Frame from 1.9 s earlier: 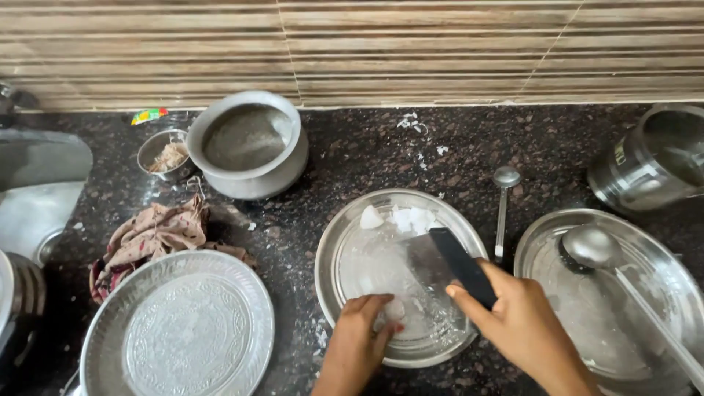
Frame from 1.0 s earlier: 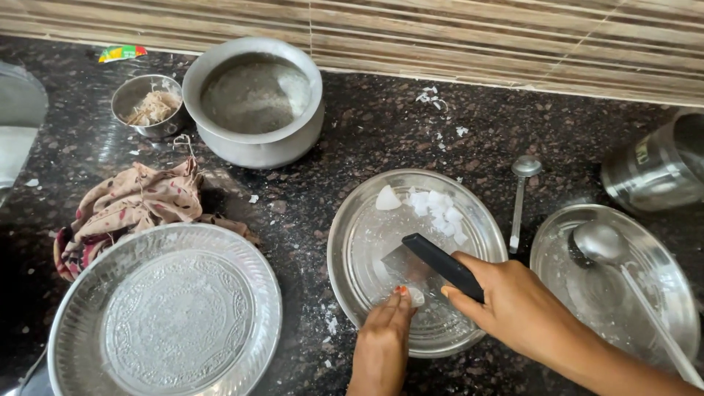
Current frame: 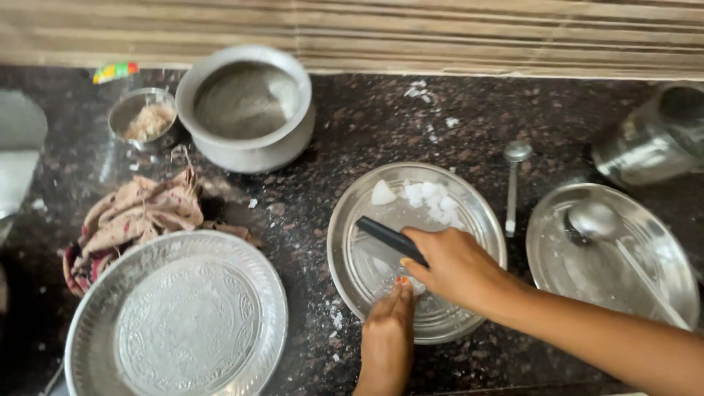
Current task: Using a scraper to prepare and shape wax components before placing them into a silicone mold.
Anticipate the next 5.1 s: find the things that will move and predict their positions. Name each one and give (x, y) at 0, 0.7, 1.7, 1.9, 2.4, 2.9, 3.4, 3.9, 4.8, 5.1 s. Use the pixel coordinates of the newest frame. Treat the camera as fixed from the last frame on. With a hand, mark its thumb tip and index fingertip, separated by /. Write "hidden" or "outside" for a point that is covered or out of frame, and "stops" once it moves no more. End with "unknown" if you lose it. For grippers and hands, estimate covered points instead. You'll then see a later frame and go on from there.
black-handled metal scraper: (396, 250) (419, 244) (439, 266) (433, 257) (426, 239) (411, 235) (431, 258) (414, 250) (427, 238) (428, 254)
small white wax piece: (415, 286) (420, 291) (408, 285) (408, 283) (408, 278) (406, 277) (398, 275) stops
left hand: (407, 306)/(404, 285) (420, 302)/(412, 275) (414, 297)/(398, 277) (412, 295)/(398, 277) (411, 290)/(399, 275) (406, 291)/(397, 269) (396, 288)/(389, 265) (389, 295)/(385, 263) (407, 293)/(393, 271) (404, 293)/(396, 273)
right hand: (406, 264)/(404, 245) (423, 262)/(423, 243) (441, 281)/(446, 265) (436, 274)/(444, 259) (430, 253)/(441, 246) (417, 252)/(428, 248) (438, 273)/(445, 264) (419, 267)/(426, 245) (433, 253)/(436, 239) (436, 271)/(439, 257)

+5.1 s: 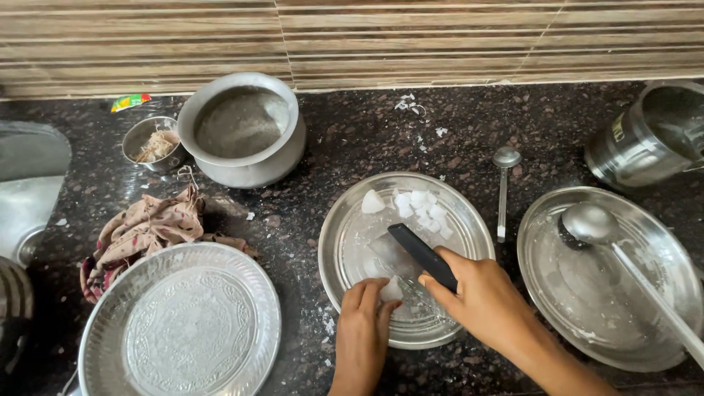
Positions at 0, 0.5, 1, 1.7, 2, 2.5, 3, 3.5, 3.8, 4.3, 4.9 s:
black-handled metal scraper: (416, 265) (410, 277) (387, 267) (412, 259) (415, 273) (426, 271) (421, 281) (416, 280) (413, 278) (405, 267) (396, 257)
right hand: (423, 282)/(427, 267) (415, 289)/(422, 275) (396, 283)/(400, 263) (415, 274)/(420, 255) (422, 289)/(425, 267) (433, 292)/(436, 274) (430, 299)/(431, 280) (424, 297)/(427, 277) (422, 294)/(426, 275) (419, 288)/(419, 267) (406, 275)/(410, 259)

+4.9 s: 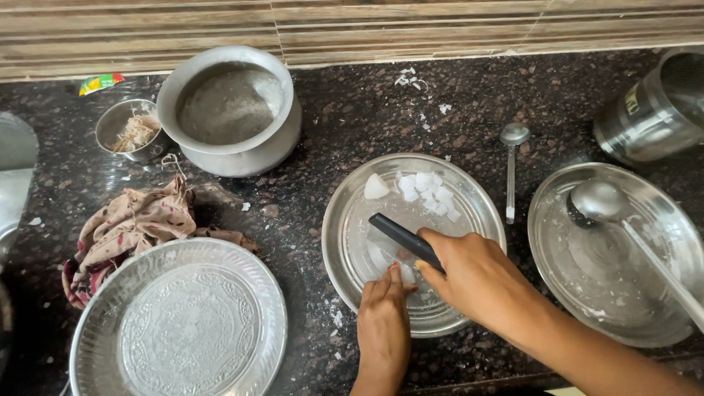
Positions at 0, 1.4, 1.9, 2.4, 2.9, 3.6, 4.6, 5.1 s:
black-handled metal scraper: (407, 249) (430, 259) (424, 246) (409, 231) (408, 238) (457, 232) (448, 255) (442, 249)
small white wax piece: (405, 274) (403, 277) (407, 273) (405, 270) (408, 273) (404, 292) (393, 270) (393, 277)
left hand: (399, 290)/(391, 266) (408, 285)/(396, 269) (404, 282)/(401, 267) (403, 283)/(401, 265) (412, 283)/(399, 269) (414, 302)/(397, 279) (404, 291)/(374, 260) (390, 288)/(386, 267)
right hand: (419, 268)/(421, 250) (442, 279)/(442, 261) (431, 263)/(436, 247) (416, 245)/(420, 228) (412, 254)/(417, 240) (461, 257)/(467, 247) (455, 276)/(460, 262) (449, 271)/(456, 262)

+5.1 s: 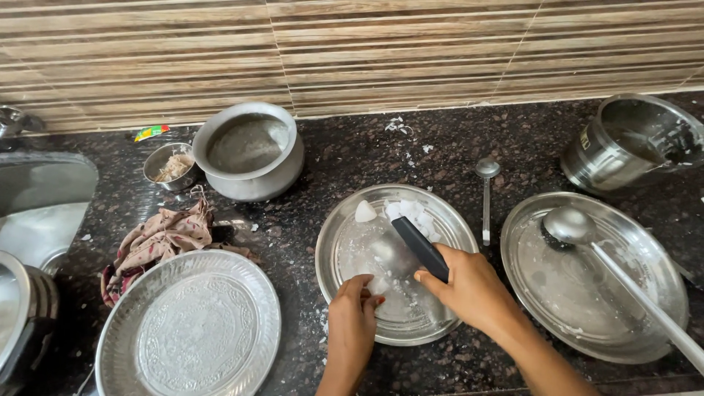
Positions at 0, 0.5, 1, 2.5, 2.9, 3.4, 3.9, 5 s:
black-handled metal scraper: (415, 259) (408, 267) (402, 249) (387, 244) (400, 258) (392, 264) (396, 258) (389, 249)
right hand: (420, 276)/(427, 271) (410, 280)/(417, 269) (405, 263)/(415, 264) (387, 256)/(394, 247) (404, 271)/(409, 260) (399, 277)/(405, 265) (397, 270)/(406, 260) (389, 256)/(402, 251)

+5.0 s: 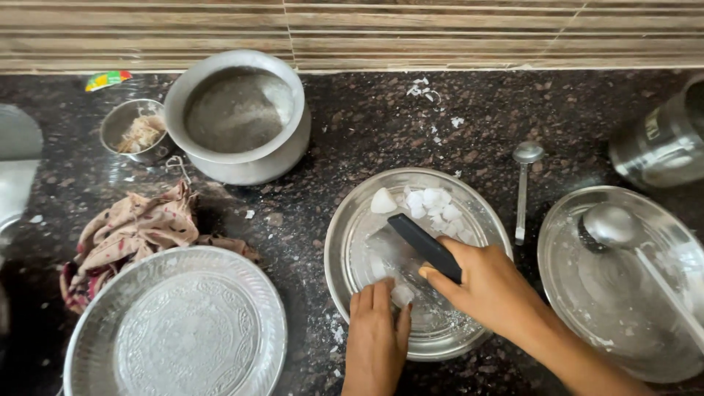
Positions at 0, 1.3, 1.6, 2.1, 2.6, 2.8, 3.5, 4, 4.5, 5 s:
black-handled metal scraper: (418, 260) (415, 264) (399, 262) (407, 252) (432, 274) (438, 276) (432, 281) (425, 272) (415, 263) (408, 261)
right hand: (420, 270)/(433, 261) (416, 281)/(428, 272) (399, 274)/(405, 263) (410, 267)/(420, 260) (439, 289)/(452, 293) (442, 293)/(450, 295) (438, 302)/(438, 289) (433, 292)/(440, 288) (419, 283)/(438, 288) (415, 282)/(421, 281)

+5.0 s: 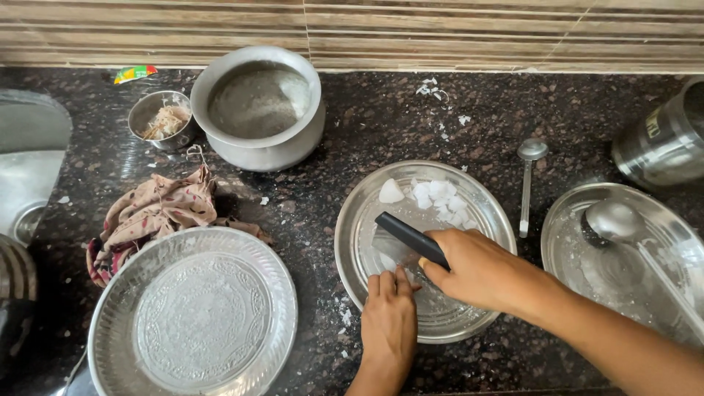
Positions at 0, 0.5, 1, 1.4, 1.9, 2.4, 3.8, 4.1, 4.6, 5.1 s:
black-handled metal scraper: (415, 249) (411, 249) (397, 242) (431, 244) (432, 263) (434, 266) (400, 246) (416, 232) (443, 250) (428, 249)
left hand: (409, 294)/(396, 268) (402, 302)/(396, 268) (402, 303)/(397, 273) (401, 294)/(397, 261) (408, 288)/(395, 272) (409, 290)/(398, 273) (404, 294)/(409, 289) (404, 300)/(411, 292) (400, 281)/(397, 264) (395, 285)/(398, 266)
right hand: (421, 268)/(427, 268) (419, 266)/(422, 266) (403, 254)/(407, 253) (436, 261)/(445, 262) (440, 281)/(447, 280) (440, 283)/(447, 282) (409, 256)/(413, 256) (420, 244)/(434, 247) (445, 263)/(457, 264) (436, 263)/(453, 270)

